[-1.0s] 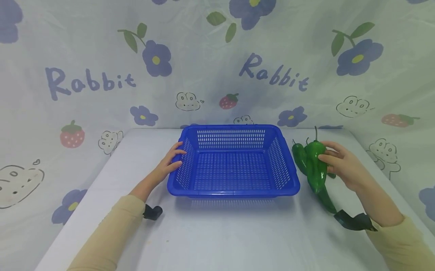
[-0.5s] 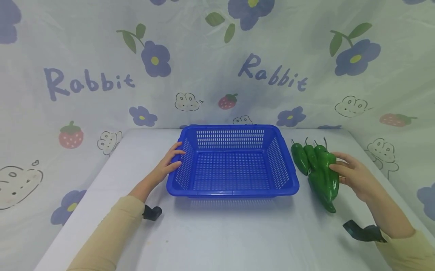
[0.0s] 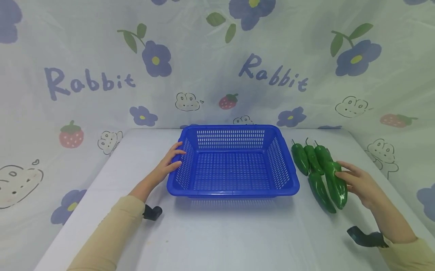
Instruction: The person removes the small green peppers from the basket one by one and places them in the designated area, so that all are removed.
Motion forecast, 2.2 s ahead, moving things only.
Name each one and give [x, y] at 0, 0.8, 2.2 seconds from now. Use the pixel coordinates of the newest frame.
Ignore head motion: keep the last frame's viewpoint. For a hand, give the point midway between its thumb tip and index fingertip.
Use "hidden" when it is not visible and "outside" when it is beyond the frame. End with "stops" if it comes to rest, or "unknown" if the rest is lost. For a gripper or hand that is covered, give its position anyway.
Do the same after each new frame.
green pepper: [336, 184] [337, 193] [335, 192]
right hand: [331, 168] [334, 180] [332, 178]

